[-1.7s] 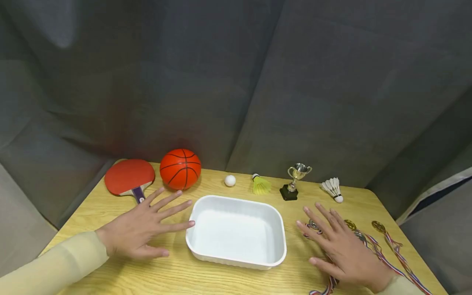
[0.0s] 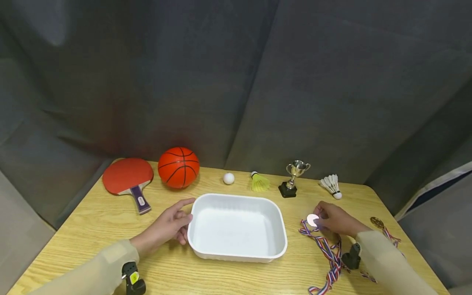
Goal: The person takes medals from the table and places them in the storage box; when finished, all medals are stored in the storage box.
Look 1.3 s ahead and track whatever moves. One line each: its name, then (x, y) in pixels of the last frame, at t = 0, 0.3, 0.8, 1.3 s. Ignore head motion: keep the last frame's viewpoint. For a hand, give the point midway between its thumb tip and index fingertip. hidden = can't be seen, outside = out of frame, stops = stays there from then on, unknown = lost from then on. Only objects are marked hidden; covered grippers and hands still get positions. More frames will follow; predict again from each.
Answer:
silver medal with striped ribbon: (313, 220) (316, 215) (330, 192) (349, 142)
right hand: (319, 217) (321, 212) (338, 191) (355, 145)

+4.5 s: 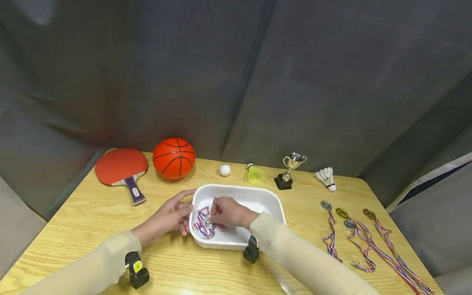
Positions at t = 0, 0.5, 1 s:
right hand: (219, 217) (223, 212) (274, 195)

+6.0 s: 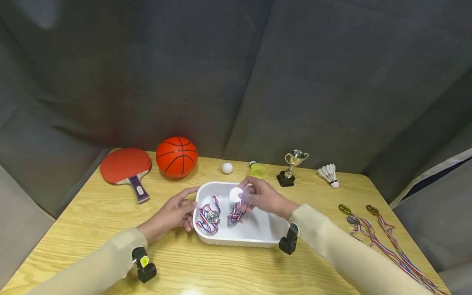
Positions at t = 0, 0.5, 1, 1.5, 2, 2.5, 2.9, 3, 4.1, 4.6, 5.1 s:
silver medal with striped ribbon: (237, 195) (232, 216) (230, 217) stops
silver medal with striped ribbon: (353, 220) (353, 220) (353, 220) (353, 220) (353, 220) hidden hidden hidden (353, 219) (354, 218) (359, 205)
right hand: (246, 193) (241, 212) (240, 214) (239, 213) (243, 207) (294, 191) (341, 202) (346, 205) (359, 219) (360, 216) (364, 203)

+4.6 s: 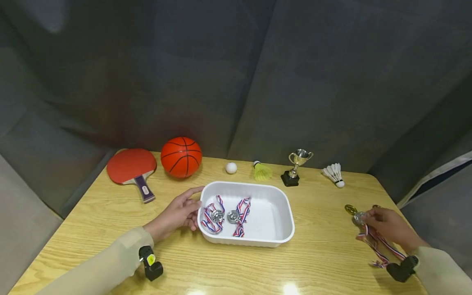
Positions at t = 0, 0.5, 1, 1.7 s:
silver medal with striped ribbon: (360, 218) (365, 204) (356, 182) (319, 147)
right hand: (366, 216) (370, 203) (362, 184) (326, 147)

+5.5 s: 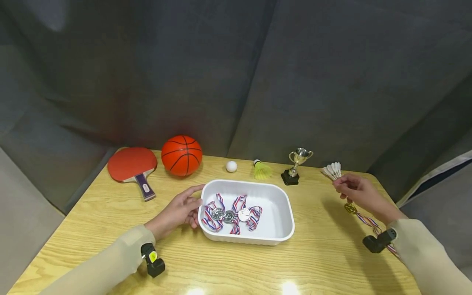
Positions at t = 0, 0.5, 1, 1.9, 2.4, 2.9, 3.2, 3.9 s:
gold medal with striped ribbon: (350, 208) (350, 208) (350, 206) (347, 204) (349, 192) (343, 168) (340, 145) (323, 115)
right hand: (338, 185) (357, 203) (355, 206) (356, 204) (355, 192) (350, 167) (345, 146) (329, 117)

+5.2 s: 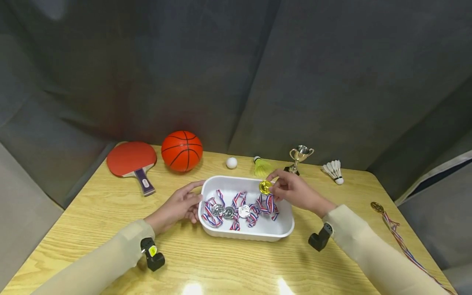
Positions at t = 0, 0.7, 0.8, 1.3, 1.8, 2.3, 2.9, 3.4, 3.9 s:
gold medal with striped ribbon: (266, 188) (260, 213) stops
right hand: (275, 186) (266, 210) (265, 210) (264, 210) (272, 195) (328, 180) (382, 200) (383, 203) (381, 204)

